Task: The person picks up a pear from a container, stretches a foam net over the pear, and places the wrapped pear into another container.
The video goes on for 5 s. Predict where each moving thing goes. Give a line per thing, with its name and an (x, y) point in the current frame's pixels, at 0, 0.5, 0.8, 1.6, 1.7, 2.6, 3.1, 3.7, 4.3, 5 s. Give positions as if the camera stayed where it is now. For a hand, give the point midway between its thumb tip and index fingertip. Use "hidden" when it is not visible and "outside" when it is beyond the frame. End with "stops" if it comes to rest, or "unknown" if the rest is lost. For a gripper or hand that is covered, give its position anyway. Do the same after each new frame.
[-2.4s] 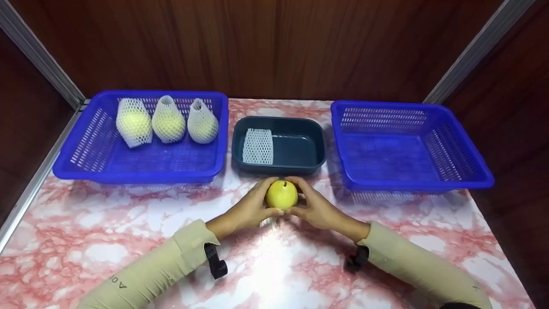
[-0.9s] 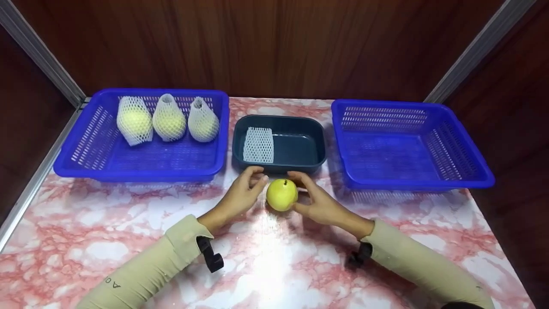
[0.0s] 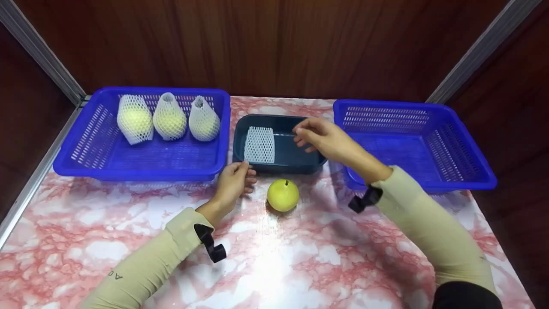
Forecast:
white foam net sleeve: (260, 145) (260, 145) (260, 145) (260, 145) (260, 145) (260, 145) (257, 140) (262, 128) (277, 137) (292, 171)
left hand: (254, 161) (254, 162) (254, 161) (254, 161) (254, 161) (255, 162) (255, 162) (255, 161) (255, 163) (263, 150)
right hand: (300, 129) (293, 117) (290, 114) (284, 132) (282, 135) (272, 144) (274, 138) (279, 123) (296, 132) (307, 162)

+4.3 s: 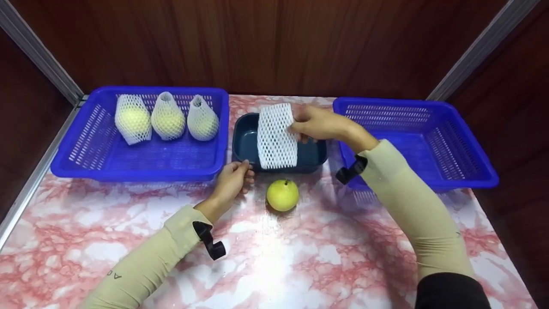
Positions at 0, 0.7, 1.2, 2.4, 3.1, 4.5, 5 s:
white foam net sleeve: (277, 136) (292, 170) (290, 186) (282, 188) (284, 169) (287, 181) (284, 188)
left hand: (254, 162) (262, 149) (278, 147) (278, 156) (269, 154) (282, 187) (280, 192)
right hand: (296, 131) (307, 161) (306, 174) (293, 150) (297, 155) (297, 184) (293, 191)

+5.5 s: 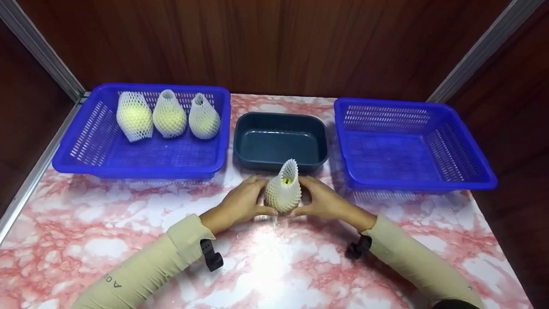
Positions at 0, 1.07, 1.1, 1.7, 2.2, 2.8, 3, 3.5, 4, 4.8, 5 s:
yellow pear: (283, 194) (283, 192) (284, 193) (283, 192) (286, 179) (288, 172) (289, 170) (289, 166) (287, 166) stops
white foam net sleeve: (283, 190) (283, 191) (284, 191) (283, 192) (286, 179) (287, 174) (289, 171) stops
left hand: (279, 193) (283, 185) (284, 184) (283, 188) (286, 173) (282, 161) stops
right hand: (295, 193) (293, 186) (293, 186) (294, 189) (297, 176) (305, 170) (308, 166) (303, 163) stops

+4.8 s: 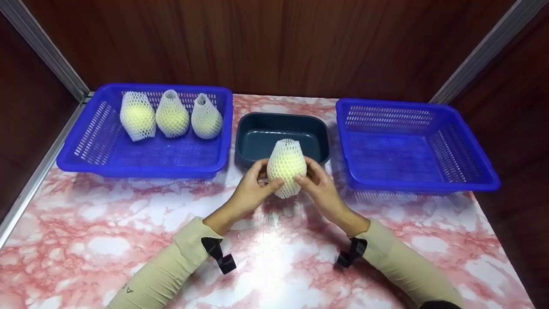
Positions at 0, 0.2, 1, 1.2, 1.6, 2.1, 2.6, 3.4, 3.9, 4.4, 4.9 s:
yellow pear: (287, 168) (287, 168) (283, 169) (279, 169) (269, 171) (235, 149) (188, 123) (156, 104) (164, 105) (173, 117) (178, 123)
white foam net sleeve: (287, 168) (287, 168) (283, 167) (279, 167) (269, 169) (235, 147) (186, 121) (154, 103) (163, 103) (173, 115) (178, 121)
left hand: (282, 165) (281, 164) (284, 168) (282, 166) (271, 165) (234, 141) (190, 117) (154, 97) (162, 93) (173, 104) (180, 111)
right hand: (299, 163) (302, 163) (298, 166) (296, 164) (297, 154) (264, 160) (234, 165) (222, 164) stops

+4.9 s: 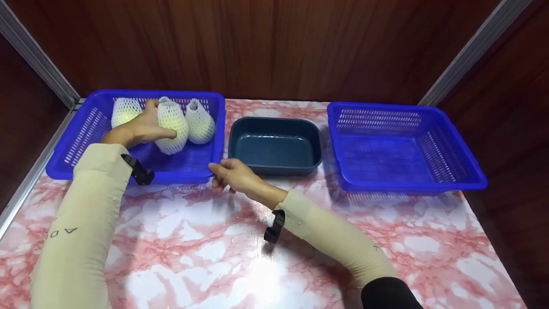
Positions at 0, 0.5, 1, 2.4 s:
yellow pear: (171, 129) (180, 137) (191, 151) hidden
white foam net sleeve: (171, 127) (180, 135) (191, 150) hidden
left hand: (173, 117) (185, 125) (196, 142) unknown

